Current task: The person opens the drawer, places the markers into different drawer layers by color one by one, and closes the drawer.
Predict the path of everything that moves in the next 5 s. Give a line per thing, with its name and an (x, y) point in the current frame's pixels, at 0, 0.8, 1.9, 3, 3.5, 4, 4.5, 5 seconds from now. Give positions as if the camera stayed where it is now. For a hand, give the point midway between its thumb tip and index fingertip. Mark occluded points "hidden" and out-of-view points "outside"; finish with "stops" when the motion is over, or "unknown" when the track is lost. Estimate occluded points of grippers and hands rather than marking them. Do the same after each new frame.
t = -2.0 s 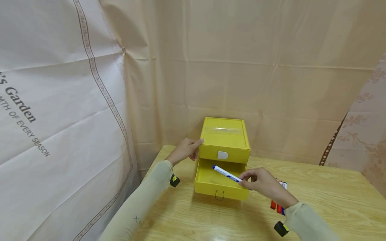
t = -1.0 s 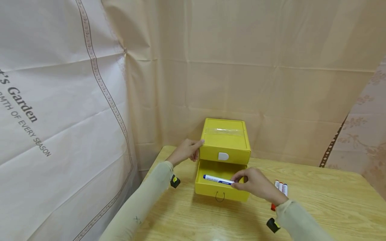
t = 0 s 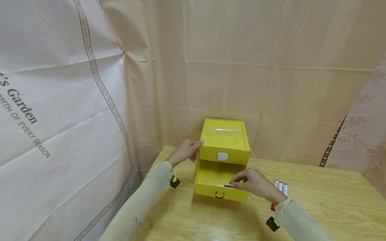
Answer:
white marker with blue cap: (285, 193) (285, 193) (285, 193) (285, 193) (285, 193) (288, 203) (291, 203) (291, 197)
right hand: (231, 185) (239, 182) (280, 194) (288, 208) (290, 209) (288, 211) (294, 211) unknown

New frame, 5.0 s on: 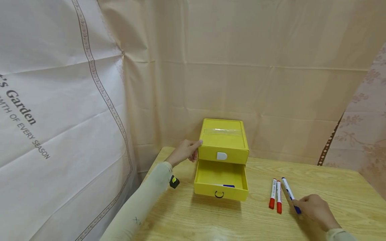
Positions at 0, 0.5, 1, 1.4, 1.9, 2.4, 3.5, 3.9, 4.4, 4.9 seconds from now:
white marker with blue cap: (290, 195) (290, 190) (288, 186) (284, 184) (280, 182) (276, 182) (266, 182) (261, 180) (256, 179) (249, 178)

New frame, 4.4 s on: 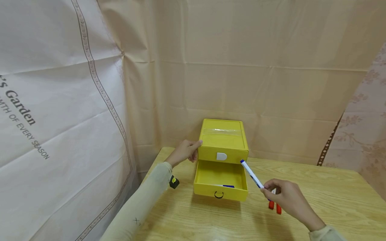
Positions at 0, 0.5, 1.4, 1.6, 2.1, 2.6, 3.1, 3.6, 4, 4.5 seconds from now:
white marker with blue cap: (256, 179) (249, 178) (232, 175) (229, 176) (224, 176) (219, 184) (215, 185) (212, 185) hidden hidden
right hand: (262, 191) (257, 189) (242, 187) (240, 186) (236, 186) (231, 186) (230, 184) (233, 184) (237, 185) (241, 190)

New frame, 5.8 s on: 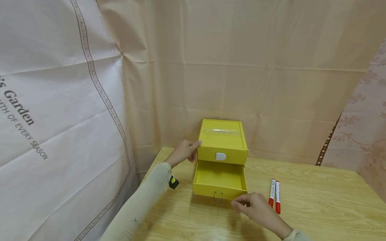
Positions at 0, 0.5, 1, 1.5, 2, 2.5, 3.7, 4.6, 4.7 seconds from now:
yellow drawer with black loop handle: (220, 184) (220, 184) (220, 184) (220, 184) (220, 184) (220, 183) (221, 175) stops
right hand: (231, 204) (228, 202) (225, 199) (221, 199) (220, 198) (220, 197) (221, 186) (221, 179) (221, 179)

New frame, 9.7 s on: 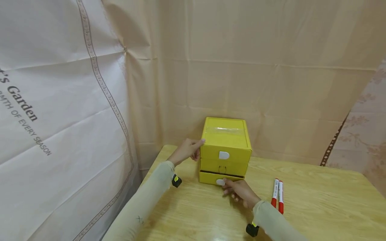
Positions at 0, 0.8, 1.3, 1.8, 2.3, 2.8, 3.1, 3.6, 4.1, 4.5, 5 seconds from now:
yellow drawer with white tab handle: (222, 179) (221, 185) (221, 188) (220, 192) stops
right hand: (224, 183) (223, 194) (223, 202) (223, 207) (223, 211) (223, 216) (226, 220) (236, 212) (250, 202) (260, 196) (273, 197)

